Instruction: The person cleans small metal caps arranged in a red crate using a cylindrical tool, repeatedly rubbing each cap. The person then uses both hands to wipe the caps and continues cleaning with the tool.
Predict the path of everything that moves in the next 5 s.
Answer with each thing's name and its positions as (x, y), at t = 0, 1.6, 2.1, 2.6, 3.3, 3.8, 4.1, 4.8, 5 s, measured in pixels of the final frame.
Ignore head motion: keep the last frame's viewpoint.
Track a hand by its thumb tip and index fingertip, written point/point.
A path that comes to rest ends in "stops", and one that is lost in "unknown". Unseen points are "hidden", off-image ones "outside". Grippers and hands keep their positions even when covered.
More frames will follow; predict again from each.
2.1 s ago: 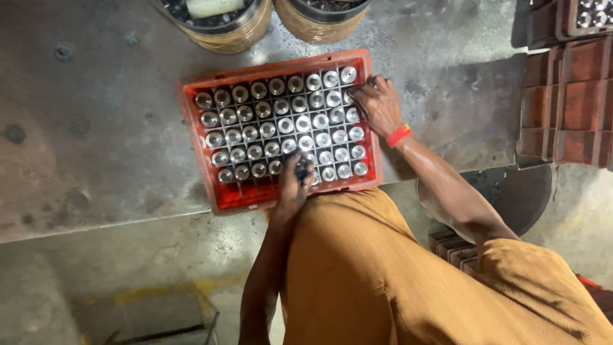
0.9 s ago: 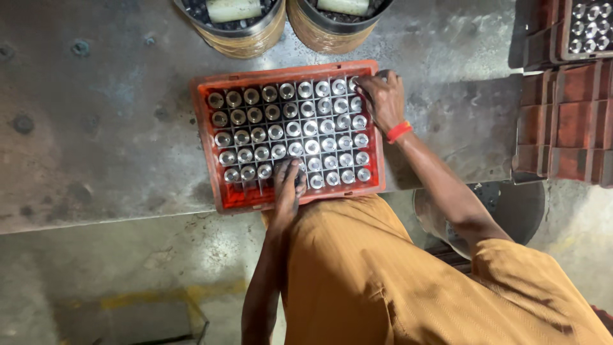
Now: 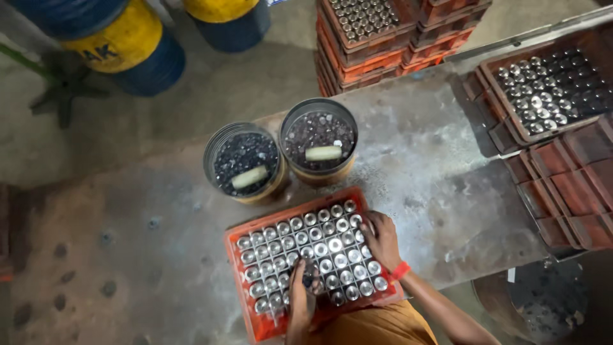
cream cylindrical tool: (249, 177) (259, 178) (257, 184) (239, 182) (369, 293) (393, 284) (394, 292) (379, 246) (366, 241)
left hand: (301, 263)/(309, 264) (261, 180)/(257, 160) (264, 191)/(247, 174) (241, 163)/(221, 161) (332, 301)/(334, 291) (364, 316)/(340, 288) (245, 272)/(215, 279) (240, 271)/(217, 273) (242, 272)/(219, 274)
right hand: (362, 226)/(365, 213) (364, 208)/(369, 205) (365, 196)/(373, 194) (403, 252)/(409, 245) (377, 286)/(374, 265) (393, 286)/(406, 255) (392, 304)/(392, 291) (374, 249)/(378, 234) (366, 240)/(368, 225)

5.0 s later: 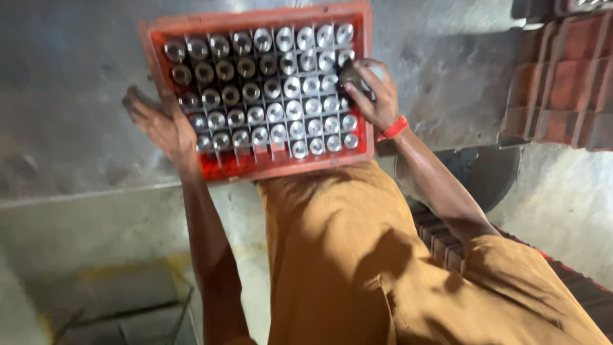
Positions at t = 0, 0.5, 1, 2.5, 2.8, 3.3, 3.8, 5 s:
cream cylindrical tool: (356, 79) (384, 24) (342, 20) (323, 110) (345, 103) (348, 123) (348, 142) (314, 104)
left hand: (168, 91)/(131, 88) (167, 91)/(131, 89) (171, 90)/(133, 91) (176, 87)/(140, 86) (179, 87)/(142, 86) (178, 89)/(140, 86) (174, 90)/(139, 87) (194, 124)/(158, 119)
right hand: (350, 81)/(361, 60) (368, 35)/(393, 7) (325, 34)/(339, 2) (320, 114)/(329, 99) (340, 113)/(353, 92) (342, 131)/(353, 117) (343, 152)/(355, 136) (306, 113)/(316, 90)

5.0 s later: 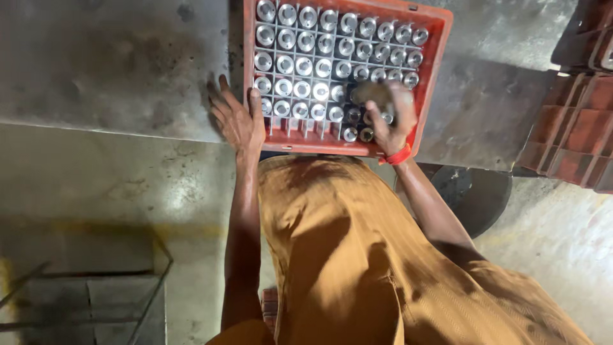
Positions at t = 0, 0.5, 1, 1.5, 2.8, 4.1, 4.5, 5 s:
cream cylindrical tool: (378, 95) (385, 68) (387, 35) (396, 9) (348, 41) (339, 106) (319, 90) (304, 107)
right hand: (366, 102)/(385, 82) (374, 76)/(396, 51) (376, 48)/(397, 20) (379, 20)/outside (335, 50)/(353, 21) (324, 118)/(332, 101) (311, 96)/(315, 77) (302, 120)/(308, 102)

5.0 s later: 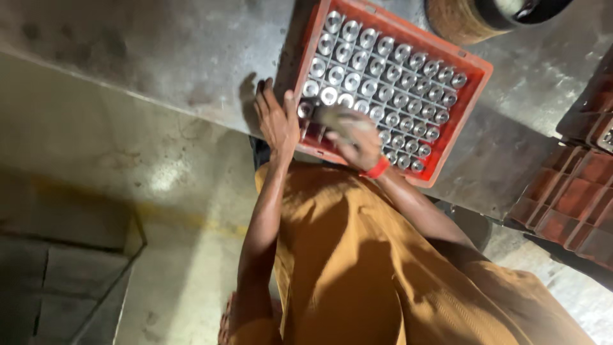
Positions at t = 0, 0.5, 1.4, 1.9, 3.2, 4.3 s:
cream cylindrical tool: (339, 120) (351, 84) (353, 75) (371, 45) (380, 56) (364, 82)
right hand: (333, 132)/(345, 116) (335, 97)/(348, 78) (348, 82)/(366, 57) (353, 52)/(370, 28) (369, 61)/(393, 41) (346, 94)/(364, 81)

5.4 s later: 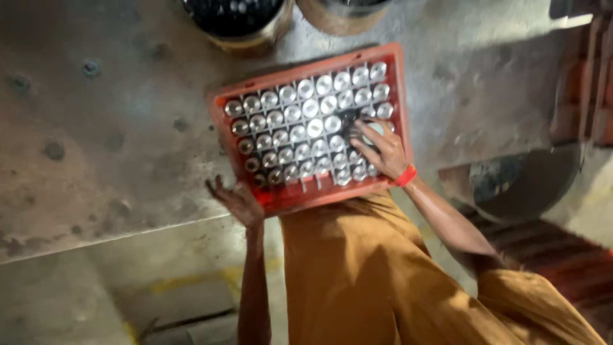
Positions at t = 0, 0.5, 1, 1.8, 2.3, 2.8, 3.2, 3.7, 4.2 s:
cream cylindrical tool: (367, 130) outside outside outside stops
left hand: (238, 185)/(213, 177) (226, 183)/(208, 182) (229, 181)/(213, 179) (247, 109)/(225, 91) (240, 96)/(224, 87) (255, 113)/(241, 96) (256, 110)/(235, 93) (254, 95)/(234, 81) (278, 86)/(262, 75)
right hand: (355, 143)/(361, 121) outside unknown

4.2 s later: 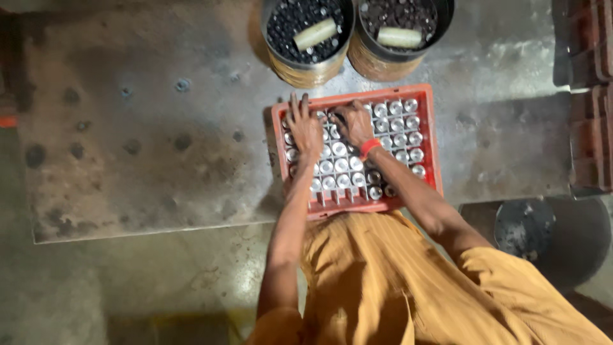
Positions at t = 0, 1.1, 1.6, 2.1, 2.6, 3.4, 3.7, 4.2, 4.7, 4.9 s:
small shiny metal cylinder: (380, 110) (379, 110) (398, 106) (382, 110) stops
small shiny metal cylinder: (411, 105) (411, 105) (411, 105) (411, 105) (411, 105) (411, 105) (411, 105) (441, 113) (413, 106) (413, 106)
left hand: (327, 116)/(314, 106) (353, 119)/(342, 106) (334, 106)/(331, 104) (355, 122)/(353, 114) (385, 107)/(374, 98) (377, 123)/(376, 109) (367, 130)/(368, 122) (329, 166)/(329, 159) (326, 175)/(326, 169) (306, 171)/(303, 163)
right hand: (332, 119)/(334, 111) (360, 118)/(376, 93) (410, 96)/(392, 97) (385, 122)/(390, 110) (384, 111)/(398, 88) (401, 126)/(406, 113) (403, 113)/(413, 97) (433, 109)/(435, 101) (404, 134)/(407, 118) (368, 155)/(367, 145)

